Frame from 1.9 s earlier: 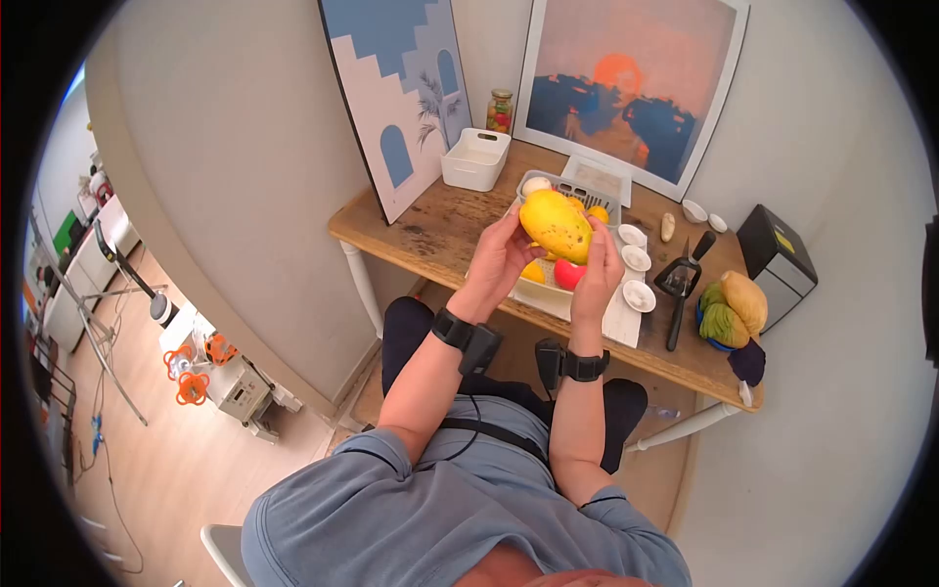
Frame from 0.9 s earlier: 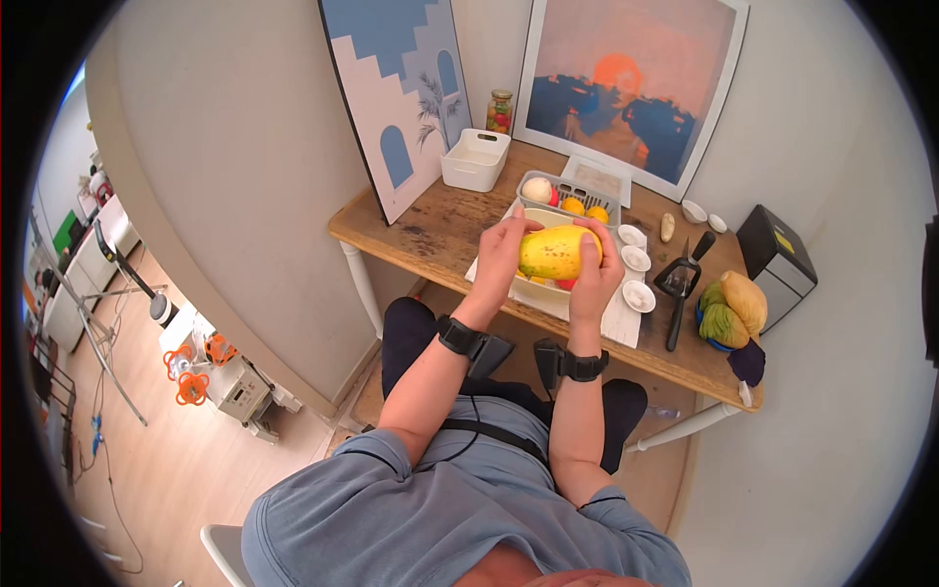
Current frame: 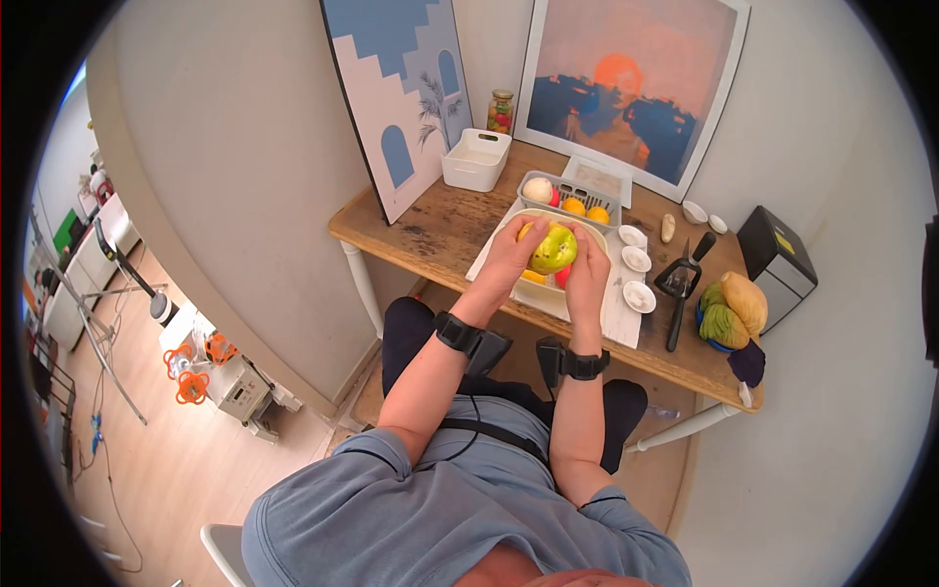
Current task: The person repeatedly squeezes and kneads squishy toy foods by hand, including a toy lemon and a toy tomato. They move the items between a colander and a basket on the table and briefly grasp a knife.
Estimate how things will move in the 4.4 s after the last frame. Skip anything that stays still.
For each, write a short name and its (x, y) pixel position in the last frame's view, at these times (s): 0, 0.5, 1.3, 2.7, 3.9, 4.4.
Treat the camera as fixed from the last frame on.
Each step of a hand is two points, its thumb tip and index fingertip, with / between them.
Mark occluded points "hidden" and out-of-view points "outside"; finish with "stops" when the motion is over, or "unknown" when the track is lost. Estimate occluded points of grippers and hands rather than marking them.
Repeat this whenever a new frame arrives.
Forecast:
yellow papaya with green patch and dark spots: (550, 248) (539, 239) (552, 237) (554, 249) (540, 236) (544, 230)
left hand: (540, 218)/(550, 221) (531, 212)/(522, 221) (523, 206)/(554, 211) (523, 214)/(553, 227) (541, 219)/(531, 221) (538, 218)/(518, 211)
right hand: (579, 230)/(561, 224) (546, 237)/(561, 224) (590, 231)/(565, 236) (600, 227)/(567, 244) (573, 230)/(565, 240) (567, 231)/(568, 219)

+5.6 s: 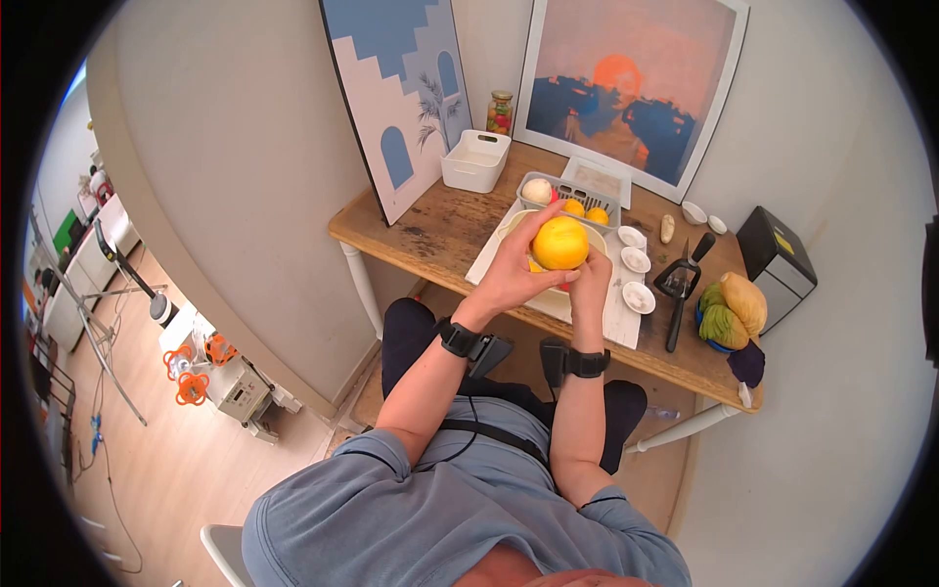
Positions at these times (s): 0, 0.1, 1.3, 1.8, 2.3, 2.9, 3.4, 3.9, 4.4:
yellow papaya with green patch and dark spots: (560, 244) (558, 242) (565, 239) (566, 245) (555, 254) (575, 269) (567, 240) (564, 242) (548, 245)
left hand: (572, 277)/(564, 203) (568, 270)/(558, 204) (565, 268)/(558, 205) (573, 273)/(565, 217) (532, 221)/(540, 247) (579, 256)/(566, 255) (544, 223)/(562, 227) (540, 221)/(557, 231) (540, 216)/(544, 221)
right hand: (575, 239)/(558, 243) (585, 235)/(572, 233) (563, 241)/(585, 218) (614, 234)/(583, 236) (590, 233)/(575, 226) (603, 238)/(596, 234) (535, 246)/(575, 214) (526, 268)/(578, 207) (563, 240)/(565, 222)

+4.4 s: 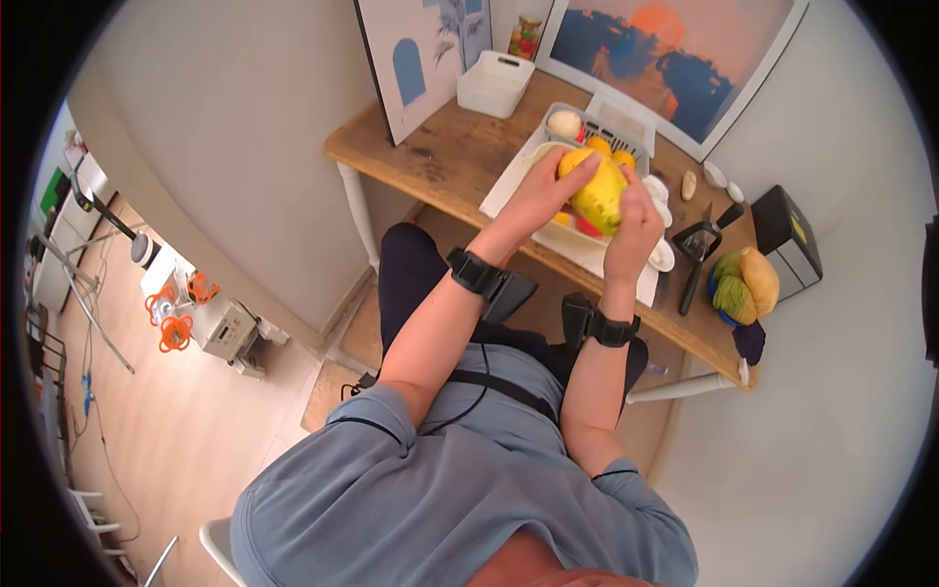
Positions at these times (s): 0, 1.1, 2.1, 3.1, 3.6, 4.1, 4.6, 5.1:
yellow papaya with green patch and dark spots: (596, 189) (558, 151) (629, 204) (647, 241) (633, 229) (593, 199) (593, 184) (611, 198)
left hand: (593, 156)/(590, 161) (551, 106)/(558, 132) (653, 155)/(627, 170) (673, 228)/(639, 196) (653, 203)/(625, 181) (614, 189)/(588, 162) (616, 206)/(585, 158) (610, 231)/(609, 152)
right hand: (618, 188)/(616, 167) (606, 103)/(582, 118) (699, 191)/(673, 180) (670, 229)/(716, 228) (685, 228)/(704, 219) (637, 185)/(614, 195) (650, 181)/(615, 207) (615, 176)/(601, 172)

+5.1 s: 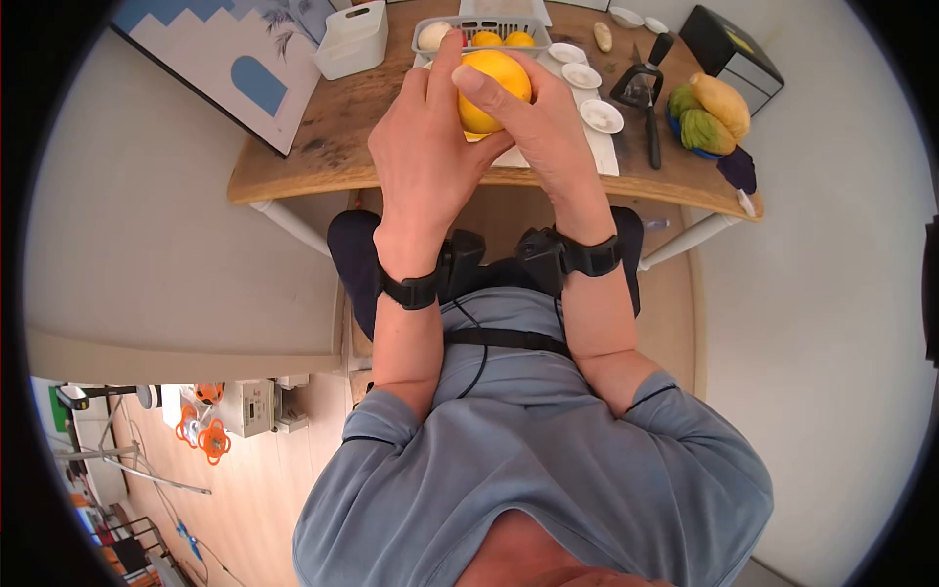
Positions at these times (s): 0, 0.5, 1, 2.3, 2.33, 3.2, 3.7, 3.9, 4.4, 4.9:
yellow papaya with green patch and dark spots: (493, 91) (492, 85) (468, 134) (480, 92) (488, 91) (478, 87) (424, 97) (444, 81) (405, 57) (475, 95)
left hand: (517, 127)/(462, 42) (503, 112)/(454, 57) (379, 76)/(432, 92) (465, 97)/(463, 71) (477, 106)/(467, 69) (501, 128)/(445, 38) (369, 73)/(368, 43) (422, 92)/(413, 48) (462, 85)/(415, 45) (496, 137)/(457, 51)
right hand: (473, 65)/(468, 68) (571, 48)/(529, 58) (438, 151)/(461, 78) (537, 53)/(518, 50) (554, 52)/(524, 52) (506, 54)/(515, 34) (462, 75)/(457, 74) (454, 84)/(476, 48) (491, 63)/(477, 71) (511, 65)/(532, 40)

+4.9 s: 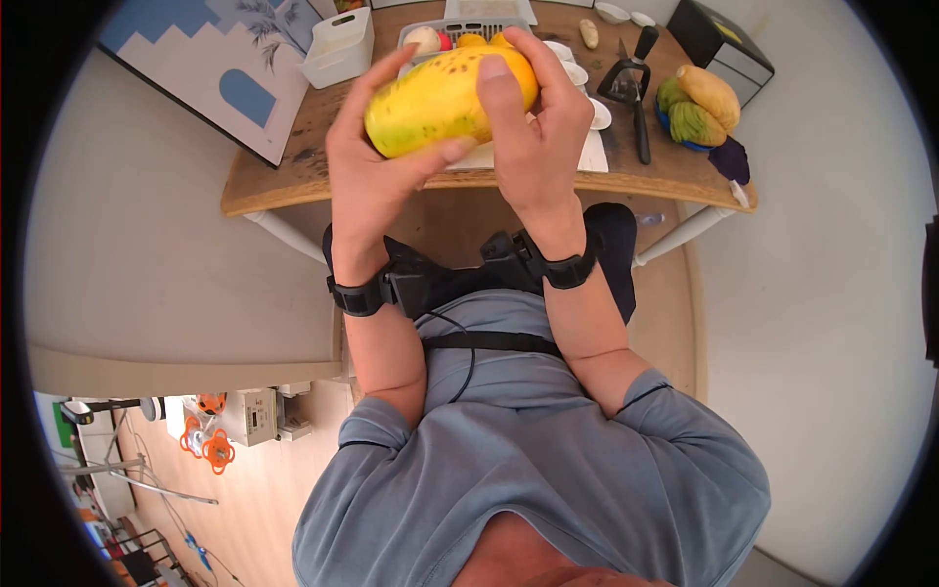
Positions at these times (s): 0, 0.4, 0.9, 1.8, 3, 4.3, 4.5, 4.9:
yellow papaya with green patch and dark spots: (448, 101) (424, 92) (447, 118) (389, 73) (420, 109) (383, 96) (409, 71) (385, 84)
left hand: (470, 141)/(429, 58) (392, 111)/(388, 53) (470, 160)/(443, 60) (399, 79)/(371, 52) (349, 91)/(362, 70) (317, 93)/(333, 71) (365, 89)/(372, 54) (306, 97)/(360, 74)
right hand: (479, 69)/(502, 42) (477, 82)/(457, 67) (461, 70)/(477, 71) (394, 142)/(430, 89) (399, 125)/(460, 126) (394, 137)/(439, 144) (382, 162)/(417, 144) (406, 124)/(442, 77)

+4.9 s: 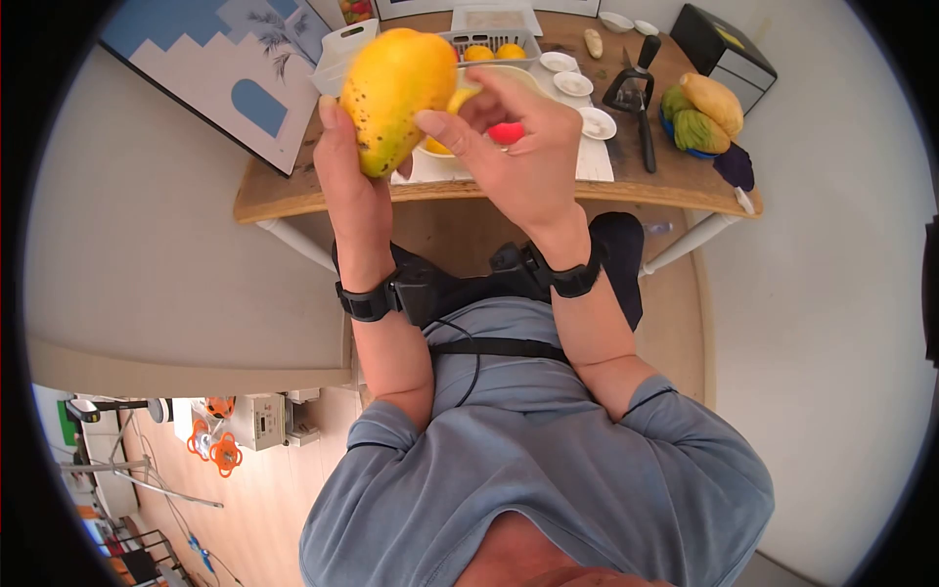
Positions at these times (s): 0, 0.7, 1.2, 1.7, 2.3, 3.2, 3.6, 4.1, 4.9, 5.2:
yellow papaya with green patch and dark spots: (398, 98) (431, 106) (412, 110) (454, 125) (378, 120) (432, 122) (398, 96) (417, 89) (407, 107) (410, 91)
left hand: (322, 109)/(373, 87) (364, 103)/(382, 87) (367, 108)/(382, 66) (477, 157)/(443, 70) (355, 108)/(315, 83) (363, 94)/(403, 74) (332, 107)/(325, 84) (432, 125)/(382, 51) (408, 105)/(343, 67) (420, 108)/(371, 68)
right hand: (418, 137)/(451, 92) (446, 100)/(479, 84) (411, 137)/(439, 129) (442, 106)/(481, 77) (399, 163)/(434, 170) (424, 136)/(458, 63) (412, 148)/(460, 63) (412, 162)/(456, 55) (427, 168)/(448, 86) (417, 164)/(444, 78)

